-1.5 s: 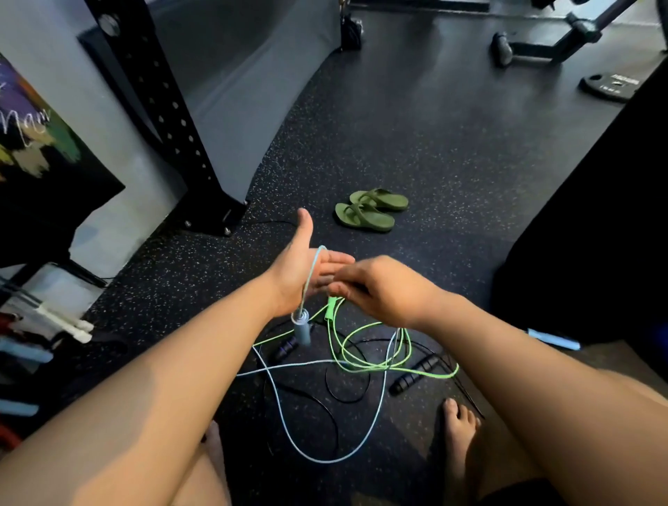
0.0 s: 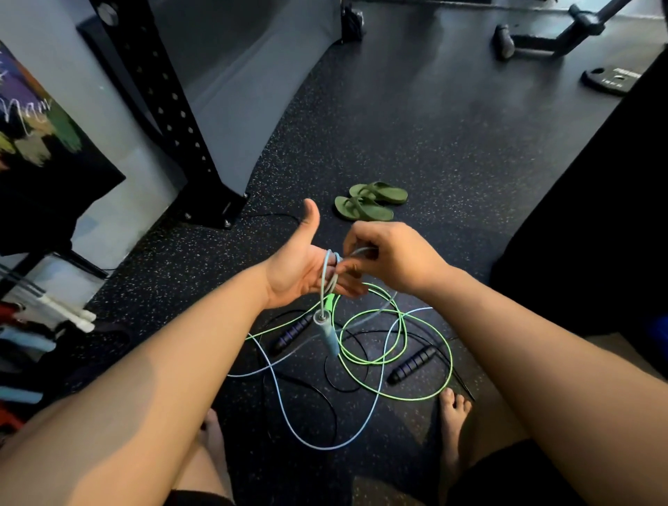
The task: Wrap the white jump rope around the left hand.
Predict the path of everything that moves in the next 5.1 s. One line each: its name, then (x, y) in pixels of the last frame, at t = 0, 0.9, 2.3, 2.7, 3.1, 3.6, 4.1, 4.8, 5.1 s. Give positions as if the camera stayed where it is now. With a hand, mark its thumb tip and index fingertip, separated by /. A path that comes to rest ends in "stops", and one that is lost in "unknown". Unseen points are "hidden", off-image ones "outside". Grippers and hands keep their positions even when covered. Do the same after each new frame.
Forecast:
pale blue-white jump rope: (327, 318) (303, 292) (303, 290) (328, 293) (336, 282) (309, 263) (329, 277) (330, 257) (307, 233)
left hand: (310, 202)/(355, 286) (228, 187)/(319, 214) (223, 175)/(320, 200) (307, 200)/(360, 274) (309, 193)/(357, 280) (225, 174)/(323, 199) (304, 200)/(360, 269) (255, 177)/(347, 232) (232, 178)/(325, 201)
right hand: (338, 266)/(351, 254) (335, 287)/(336, 305) (335, 284)/(335, 299) (337, 263)/(344, 270) (350, 248)/(362, 263) (342, 278)/(343, 297) (335, 269)/(338, 268) (355, 247)/(357, 266) (338, 269)/(336, 283)

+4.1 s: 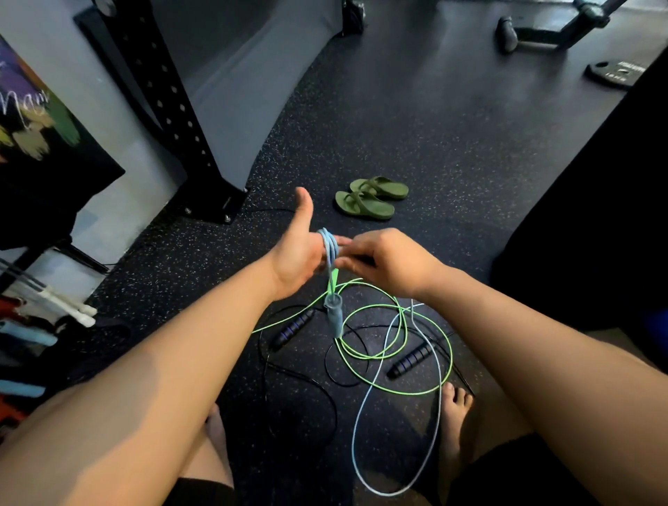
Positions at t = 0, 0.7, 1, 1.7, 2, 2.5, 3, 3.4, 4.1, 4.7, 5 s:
pale blue-white jump rope: (331, 271) (331, 251) (308, 227) (329, 283) (334, 262) (303, 227) (332, 278) (336, 261) (294, 227) (336, 278) (320, 248)
left hand: (306, 193)/(362, 263) (256, 170)/(349, 226) (232, 171)/(327, 194) (334, 205)/(354, 298) (304, 183)/(346, 268) (234, 171)/(320, 199) (329, 212)/(358, 287) (300, 189)/(342, 272) (235, 172)/(309, 202) (322, 198)/(356, 292) (252, 173)/(335, 234)
right hand: (337, 263)/(339, 263) (357, 241)/(358, 261) (340, 263)/(337, 278) (345, 260)/(347, 254) (355, 243)/(353, 249) (346, 287)/(350, 305) (338, 262)/(357, 271) (349, 240)/(370, 258) (340, 283)/(346, 296) (351, 245)/(361, 251) (348, 248)/(357, 271)

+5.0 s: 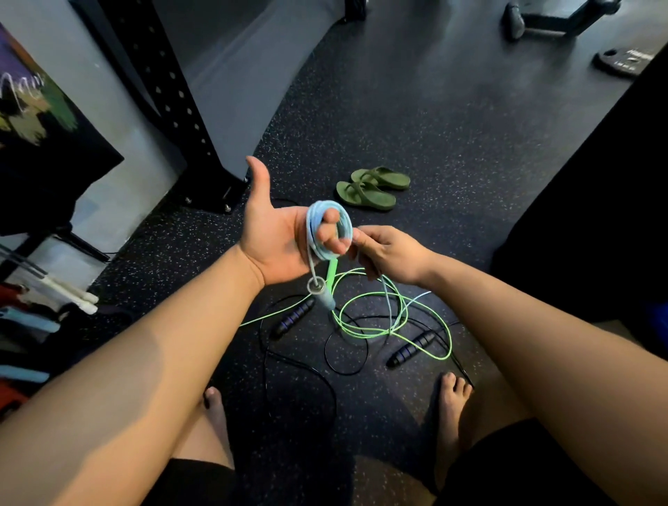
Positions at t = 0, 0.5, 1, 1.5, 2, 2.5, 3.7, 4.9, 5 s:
pale blue-white jump rope: (319, 236) (299, 224) (322, 275) (315, 237) (303, 227) (324, 269) (317, 255) (306, 217) (307, 219)
left hand: (251, 157)/(334, 220) (248, 165)/(319, 206) (323, 191)/(347, 284) (249, 159)/(335, 220) (265, 170)/(326, 217) (321, 187)/(347, 280) (309, 189)/(343, 269) (244, 160)/(320, 190) (256, 165)/(321, 196)
right hand: (348, 236)/(356, 260) (329, 277)/(321, 283) (340, 239)/(356, 248) (344, 253)/(353, 275) (331, 265)/(342, 276) (339, 243)/(354, 253) (334, 254)/(339, 264) (335, 282)/(336, 286) (337, 274)/(344, 281)

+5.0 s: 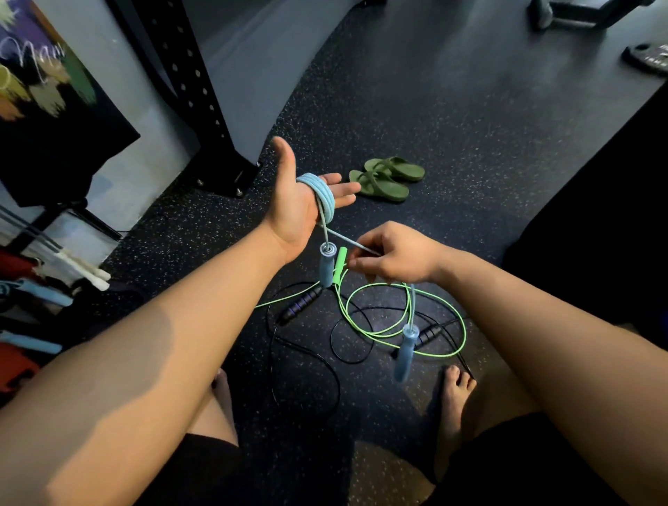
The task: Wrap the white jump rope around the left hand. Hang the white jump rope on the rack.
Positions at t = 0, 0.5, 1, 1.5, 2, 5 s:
pale blue-white jump rope: (324, 203) (334, 253) (336, 225) (335, 233) (307, 216) (3, 305)
left hand: (276, 145)/(339, 182) (345, 179)/(355, 276) (282, 139)/(346, 225) (291, 143)/(334, 227) (255, 121)/(306, 216) (18, 326)/(16, 333)
right hand: (351, 261)/(358, 268) (355, 243)/(360, 239) (362, 226)/(364, 254) (352, 220)/(334, 225) (317, 206)/(306, 216) (83, 304)/(81, 297)

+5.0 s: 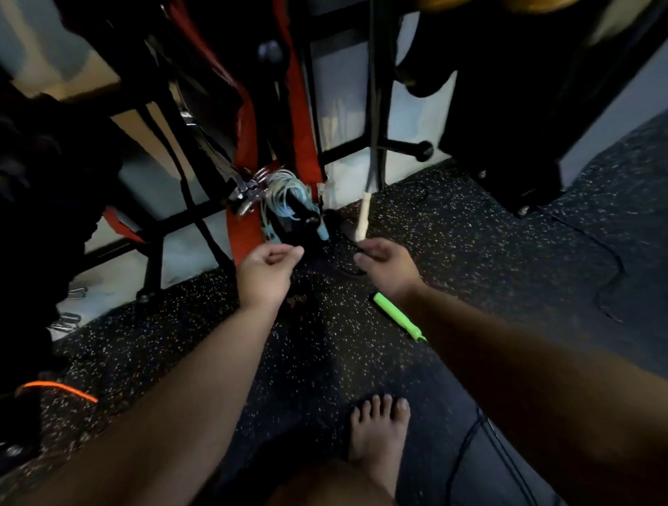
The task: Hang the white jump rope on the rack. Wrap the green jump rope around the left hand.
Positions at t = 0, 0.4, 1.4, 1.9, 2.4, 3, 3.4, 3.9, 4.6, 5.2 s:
green jump rope: (399, 316) (399, 316) (399, 316) outside outside outside hidden hidden hidden hidden
left hand: (311, 255)/(305, 259) (498, 357)/(479, 353) outside (468, 381)/(463, 353) (495, 372)/(491, 380) outside unknown
right hand: (362, 264)/(362, 254) (526, 400)/(524, 391) outside (529, 413)/(520, 408) (521, 405)/(513, 378) outside unknown

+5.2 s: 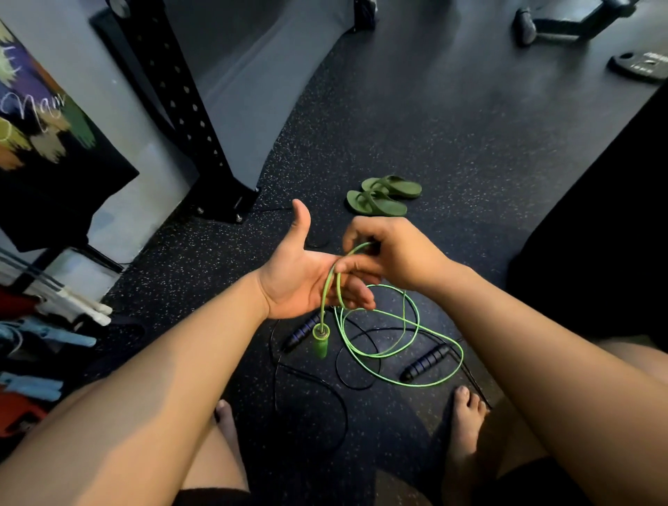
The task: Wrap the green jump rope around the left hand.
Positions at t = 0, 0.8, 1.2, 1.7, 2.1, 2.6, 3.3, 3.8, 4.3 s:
green jump rope: (355, 318) (337, 297) (336, 303) (334, 301) (335, 302) (315, 285) (344, 312) (331, 282) (296, 256)
left hand: (302, 201)/(380, 286) (243, 183)/(349, 223) (243, 183)/(350, 221) (245, 183)/(348, 226) (248, 181)/(357, 231) (197, 174)/(305, 186) (307, 206)/(380, 292) (242, 176)/(347, 224) (199, 179)/(302, 195)
right hand: (337, 263)/(352, 252) (341, 252)/(319, 234) (342, 274)/(327, 256) (336, 270)/(330, 252) (357, 243)/(343, 241) (335, 286)/(343, 292) (345, 254)/(353, 251) (352, 255)/(352, 283) (322, 286)/(340, 295)

